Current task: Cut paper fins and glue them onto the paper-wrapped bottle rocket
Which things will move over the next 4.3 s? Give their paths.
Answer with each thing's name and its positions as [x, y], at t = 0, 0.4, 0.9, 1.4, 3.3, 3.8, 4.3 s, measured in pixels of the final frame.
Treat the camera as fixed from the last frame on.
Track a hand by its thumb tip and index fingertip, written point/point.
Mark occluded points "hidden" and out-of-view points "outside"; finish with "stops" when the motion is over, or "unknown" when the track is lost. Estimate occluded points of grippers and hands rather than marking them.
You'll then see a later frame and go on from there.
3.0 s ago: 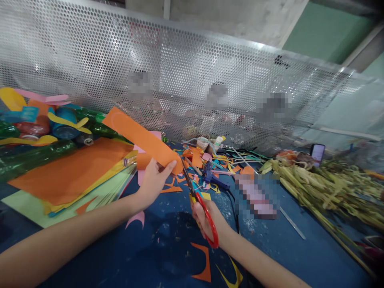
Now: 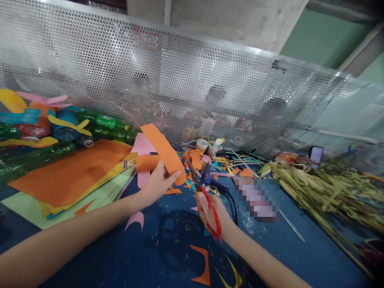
orange paper strip: [164, 152] [193, 192] [174, 213] [177, 212] [186, 213] [166, 205] hidden
red and yellow handled scissors: [200, 193] [215, 184] [199, 195] [199, 200] [200, 199] [201, 195] [200, 196]
left hand: [180, 173]/[177, 163] [195, 217]/[198, 186] [182, 174]/[183, 176] [183, 172]/[183, 178] [184, 175]/[184, 179] [180, 167]/[178, 175] unknown
right hand: [197, 191]/[198, 205] [197, 188]/[205, 189] [187, 203]/[191, 212] [198, 199]/[196, 220] [198, 200]/[198, 215] [197, 198]/[200, 209] [200, 202]/[197, 211]

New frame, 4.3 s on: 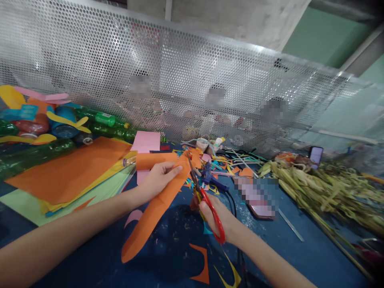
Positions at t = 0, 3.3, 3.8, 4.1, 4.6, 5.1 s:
orange paper strip: hidden [150, 182] [151, 185] [150, 186] [150, 177] [157, 173]
red and yellow handled scissors: [200, 194] [195, 212] [197, 211] [197, 209] [197, 206] [198, 203]
right hand: [200, 200]/[197, 210] [196, 220]/[186, 223] [195, 216]/[181, 213] unknown

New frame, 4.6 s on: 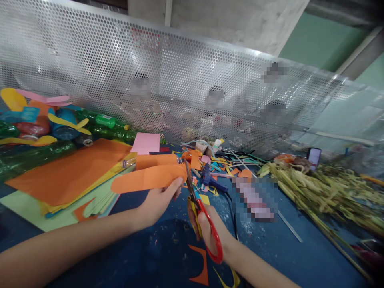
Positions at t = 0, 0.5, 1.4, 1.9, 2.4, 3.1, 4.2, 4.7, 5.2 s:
orange paper strip: [150, 178] [157, 175] [156, 171] [156, 164] [158, 160] [157, 158] [161, 158] [160, 153] [169, 162]
red and yellow handled scissors: [197, 206] [197, 204] [196, 202] [196, 198] [195, 200] [196, 201] [198, 198] [198, 199] [199, 191]
left hand: [180, 178]/[178, 192] [179, 176]/[176, 188] [176, 174]/[173, 185] [172, 163]/[171, 162] [174, 164]/[173, 164] [177, 168]/[176, 171] [177, 167]/[176, 165] [177, 167]/[175, 162] [182, 178]/[177, 165]
right hand: [199, 213]/[195, 224] [197, 211]/[197, 222] [195, 209]/[197, 219] [196, 205]/[200, 215] [192, 206]/[193, 220] [196, 208]/[196, 219] [194, 203]/[204, 213] [193, 203]/[202, 213] [194, 193]/[198, 201]

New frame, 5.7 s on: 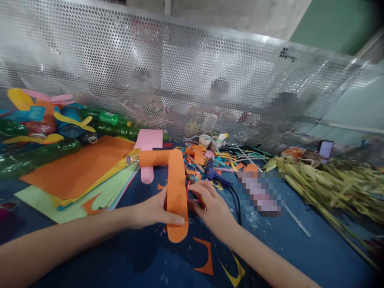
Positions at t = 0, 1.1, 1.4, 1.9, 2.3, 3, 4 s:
orange paper strip: [177, 195] [183, 210] [179, 184] stops
left hand: [184, 223]/[184, 193] [177, 199]/[183, 202] [179, 209]/[186, 200] [180, 207]/[185, 200] [177, 201]/[174, 183] [178, 203]/[171, 180] [177, 202]/[169, 176]
right hand: [193, 200]/[187, 189] [188, 208]/[185, 206] [185, 202]/[189, 203] [185, 204]/[190, 200] [185, 203]/[189, 195] [185, 202]/[188, 194] [185, 203]/[190, 189]

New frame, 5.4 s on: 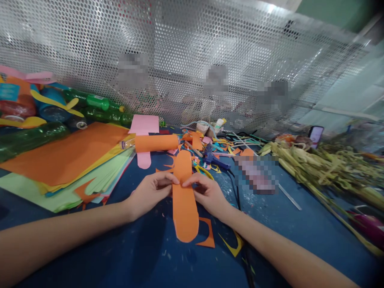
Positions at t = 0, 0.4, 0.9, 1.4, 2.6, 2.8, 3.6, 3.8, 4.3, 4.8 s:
orange paper strip: [184, 196] [189, 184] [187, 171] [186, 170] [180, 167] [179, 170] [171, 178] [173, 185] [183, 218] [177, 201]
left hand: [177, 186]/[178, 184] [178, 186]/[178, 182] [178, 182]/[177, 183] [175, 185]/[175, 189] [176, 183]/[169, 162] [168, 172]/[166, 157] [175, 182]/[168, 157] [169, 176]/[169, 165] [180, 198]/[186, 181] [176, 184]/[178, 176]
right hand: [185, 189]/[183, 187] [187, 188]/[185, 182] [185, 186]/[184, 184] [183, 189]/[183, 188] [186, 185]/[185, 181] [186, 185]/[185, 178] [190, 180]/[190, 175] [190, 179]/[189, 176] [183, 187]/[189, 180] [192, 181]/[189, 173]

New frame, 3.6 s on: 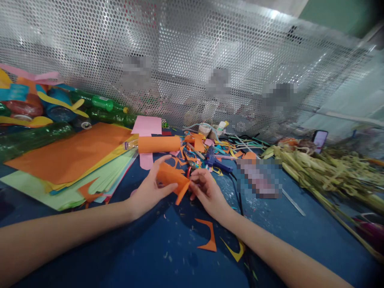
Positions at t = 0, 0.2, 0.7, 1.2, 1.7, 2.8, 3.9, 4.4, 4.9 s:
orange paper strip: [174, 179] [175, 187] [185, 221] [179, 203] [182, 204] [177, 197] [188, 168] stops
left hand: [177, 183]/[171, 158] [172, 178]/[171, 166] [182, 199]/[189, 183] [178, 186]/[181, 177] [179, 183]/[181, 180] [179, 180]/[177, 172] [182, 187]/[183, 177] stops
right hand: [192, 182]/[193, 177] [193, 181]/[191, 178] [185, 189]/[191, 182] [195, 183]/[192, 175] [188, 190]/[185, 183] [191, 187]/[190, 184] [186, 187]/[185, 181] [187, 186]/[187, 183] [186, 187]/[188, 183]

